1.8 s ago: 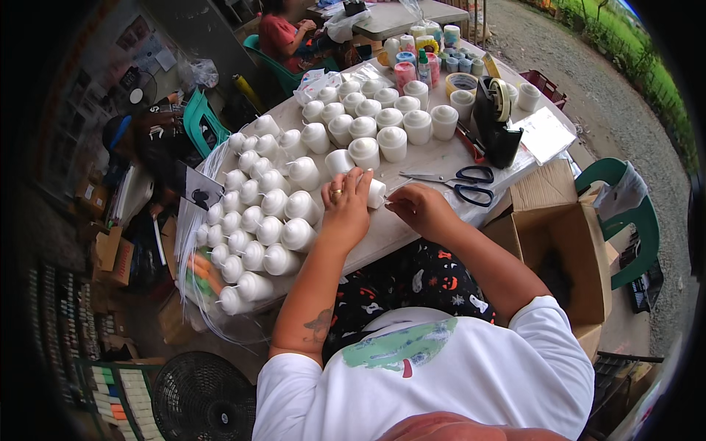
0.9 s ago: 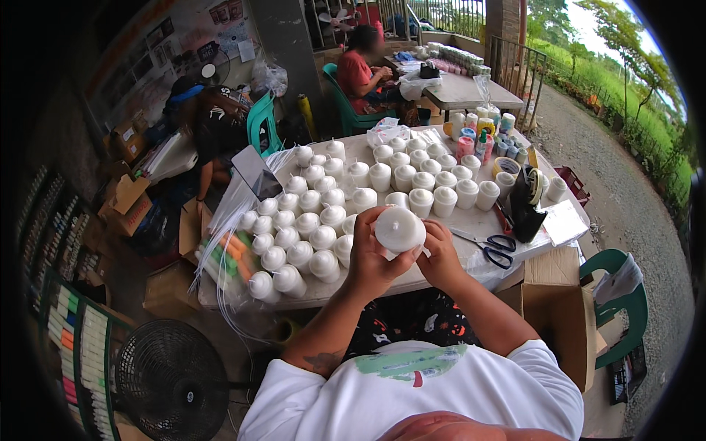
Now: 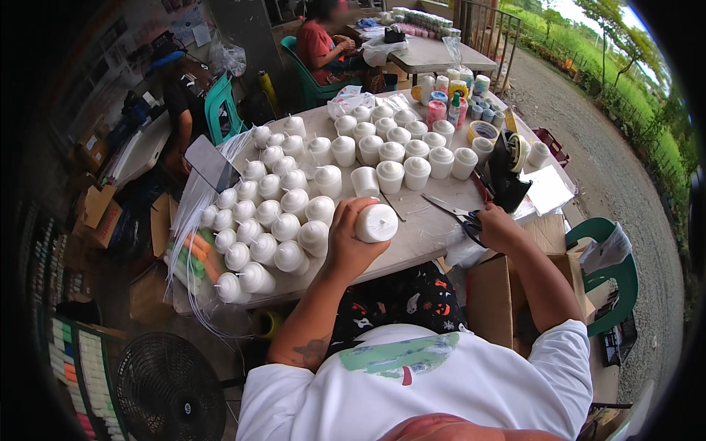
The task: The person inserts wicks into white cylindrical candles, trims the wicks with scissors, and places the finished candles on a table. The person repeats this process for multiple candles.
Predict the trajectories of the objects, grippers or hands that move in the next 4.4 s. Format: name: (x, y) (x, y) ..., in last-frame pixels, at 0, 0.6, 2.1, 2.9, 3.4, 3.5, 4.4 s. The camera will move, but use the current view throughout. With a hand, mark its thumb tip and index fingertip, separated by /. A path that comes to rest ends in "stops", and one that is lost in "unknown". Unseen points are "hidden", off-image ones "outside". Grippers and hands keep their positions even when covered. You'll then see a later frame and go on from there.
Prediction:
dark-handled scissors: (461, 216) (533, 210) (434, 233) (436, 272) (399, 253) (402, 249) (465, 213)
short white wick piece: hidden hidden hidden hidden (368, 199) (370, 199) (387, 252)
left hand: (386, 234)/(374, 204) (387, 235)/(378, 201) (384, 242)/(367, 208) (380, 239)/(373, 200) (363, 200)/(355, 197) (366, 198)/(357, 196) (379, 257)/(375, 254)
right hand: (484, 229)/(480, 222) (471, 234)/(477, 207) (415, 265)/(413, 246) (435, 291)/(424, 291) (421, 256)/(389, 286) (422, 249)/(391, 282) (476, 222)/(479, 206)

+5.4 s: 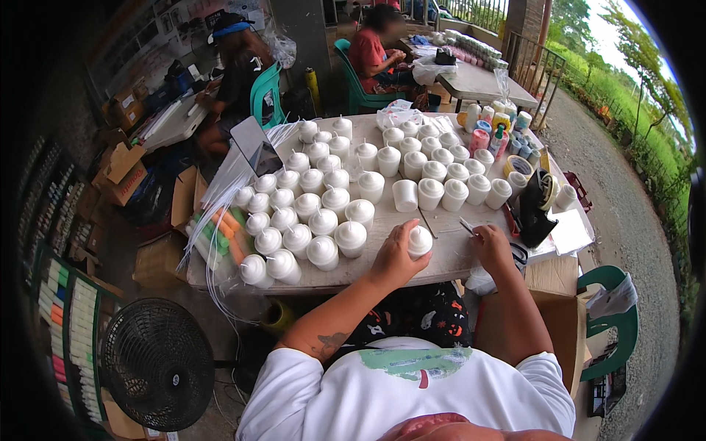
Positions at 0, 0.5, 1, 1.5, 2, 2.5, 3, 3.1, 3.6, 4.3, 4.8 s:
white cylindrical candle: (418, 241) (344, 288) (349, 271) (351, 262) (352, 251) (365, 231) (370, 213) (372, 201) (361, 205) stops
white cylindrical candle: (405, 195) (405, 195) (405, 195) (405, 195) (405, 195) (405, 195) (403, 196) (399, 197) (405, 206) (402, 217) (402, 217)
white cylindrical candle: (336, 201) (336, 201) (339, 180) (500, 125) (525, 168) hidden hidden hidden hidden hidden hidden
white cylindrical candle: (322, 252) (322, 252) (322, 252) (322, 252) (319, 248) (330, 234) (335, 220) stops
white cylindrical candle: (351, 238) (351, 238) (351, 238) (351, 238) (351, 238) (348, 210) (351, 194) (352, 192) (349, 186) stops
white cylindrical candle: (360, 214) (360, 214) (360, 214) (360, 214) (360, 214) (360, 214) (379, 192) (382, 190) (375, 188) stops
long white wick: hidden hidden hidden hidden hidden hidden hidden hidden hidden (231, 169) (234, 117)
left hand: (428, 258)/(413, 221) (364, 301)/(341, 273) (365, 291)/(342, 261) (366, 281)/(342, 252) (364, 268)/(338, 242) (373, 251)/(348, 221) (390, 234)/(383, 193) (384, 221)/(377, 185) (374, 250)/(363, 209) (230, 188)/(227, 186) (186, 122)/(182, 126)
right hand: (473, 239)/(476, 231) (382, 200)/(378, 182) (357, 181)/(343, 162) (498, 131)/(499, 112) (525, 173)/(524, 156) (454, 161)/(455, 157) (410, 200)/(413, 175) (401, 200)/(405, 174) (400, 217)/(416, 199) (455, 253)/(461, 242) (449, 251)/(453, 245)

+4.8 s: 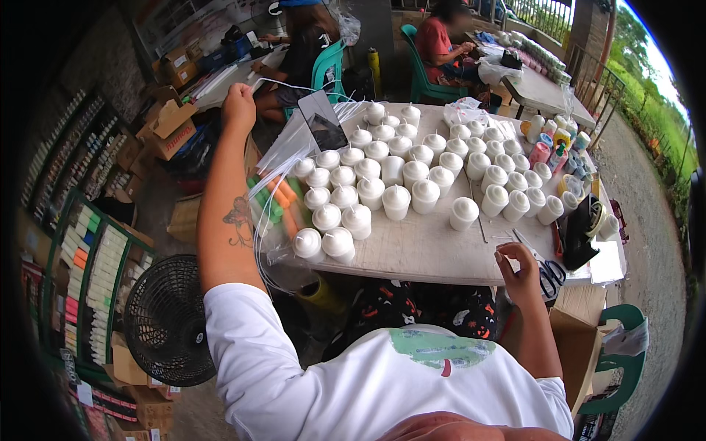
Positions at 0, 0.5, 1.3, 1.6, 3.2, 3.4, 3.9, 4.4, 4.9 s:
white cylindrical candle: (463, 213) (463, 213) (463, 213) (463, 213) (459, 206) (467, 216) (457, 274) (469, 283) (433, 224)
long white wick: (303, 87) (422, 72) (510, 306) (533, 288) hidden (552, 352) (480, 296) (490, 302) (504, 284)
right hand: (499, 257)/(503, 253) (538, 290)/(525, 280) (660, 322)/(659, 297) (662, 344)/(666, 325) unknown

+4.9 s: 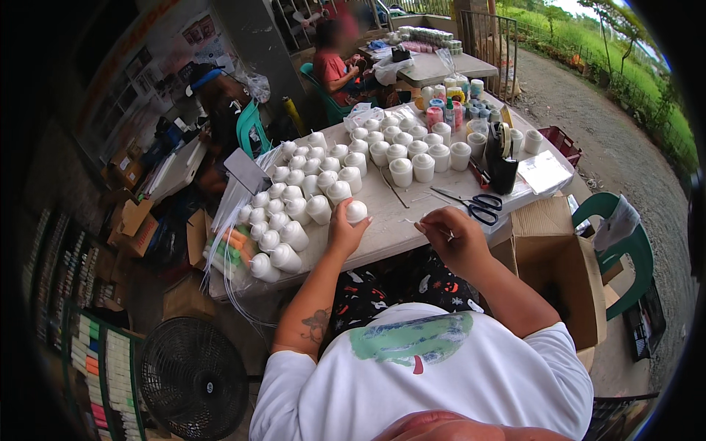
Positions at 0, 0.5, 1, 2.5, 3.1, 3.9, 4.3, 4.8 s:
white cylindrical candle: (355, 213) (352, 212) (352, 212) (345, 200) (343, 197) (376, 194) (395, 208) (450, 211)
long white wick: (413, 223) (409, 235) (404, 246) (378, 212) (375, 208) (406, 208) (368, 202) (327, 224)
left hand: (368, 218)/(350, 198) (396, 231)/(404, 232) (392, 248)/(387, 243) (324, 196)/(344, 190) (324, 195)/(340, 189) (380, 206)/(366, 183) (393, 220)/(386, 195) (195, 256)/(204, 235)
right hand: (423, 228)/(426, 223) (419, 235)/(420, 230) (414, 250)/(420, 247) (402, 224)/(396, 216) (400, 221)/(392, 212) (404, 215)/(400, 203) (406, 239)/(407, 198) (455, 230)/(457, 194)

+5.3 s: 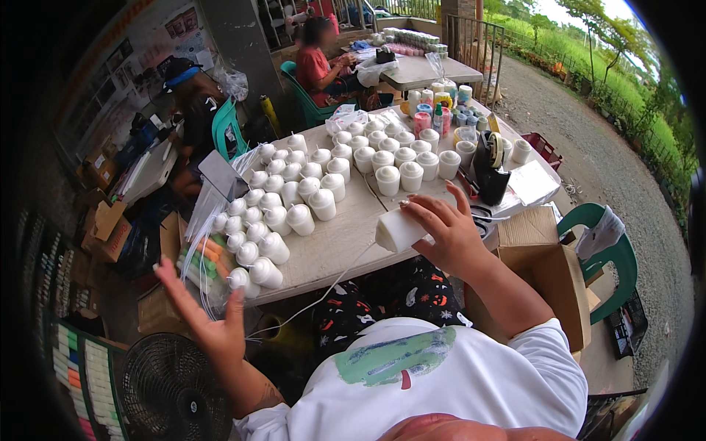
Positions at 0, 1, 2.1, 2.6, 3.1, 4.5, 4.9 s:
white cylindrical candle: (402, 229) (346, 252) (369, 258) (371, 261) (365, 260) (369, 263) (373, 267)
long white wick: (325, 294) (361, 232) (386, 252) (381, 251) (383, 260) (385, 251) (389, 256)
left hand: (237, 295)/(169, 272) (364, 272)/(343, 234) (384, 275)/(359, 234) (391, 275)/(374, 240) (373, 275)/(368, 239) (389, 283)/(370, 244) (389, 290)/(376, 248)
right hand: (418, 241)/(406, 206) (383, 245)/(372, 214) (376, 282)/(369, 233) (388, 260)/(380, 252) (392, 265)/(389, 261) (396, 257)/(383, 251) (395, 260)/(387, 255)

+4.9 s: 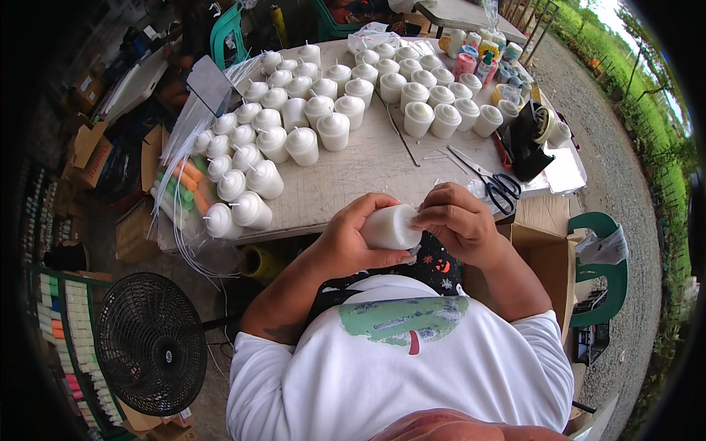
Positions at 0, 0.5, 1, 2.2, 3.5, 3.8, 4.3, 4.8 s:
white cylindrical candle: (390, 227) (390, 229) (384, 230) (363, 213) (379, 222) (377, 221) (353, 222) (338, 205)
long white wick: (415, 219) (416, 219) (405, 212) (370, 211) (398, 211) (404, 211) (365, 212) (344, 191)
left hand: (404, 258)/(400, 206) (403, 258)/(398, 208) (393, 254)/(387, 207) (379, 237)/(363, 197) (392, 247)/(381, 207) (390, 243)/(377, 204) (369, 243)/(357, 209) (355, 228)/(343, 195)
right hand: (421, 227)/(416, 221) (430, 234)/(414, 224) (417, 227)/(411, 219) (499, 197)/(497, 178) (414, 223)/(402, 212) (412, 218)/(416, 210) (534, 165)/(536, 150) (612, 241)/(607, 246)

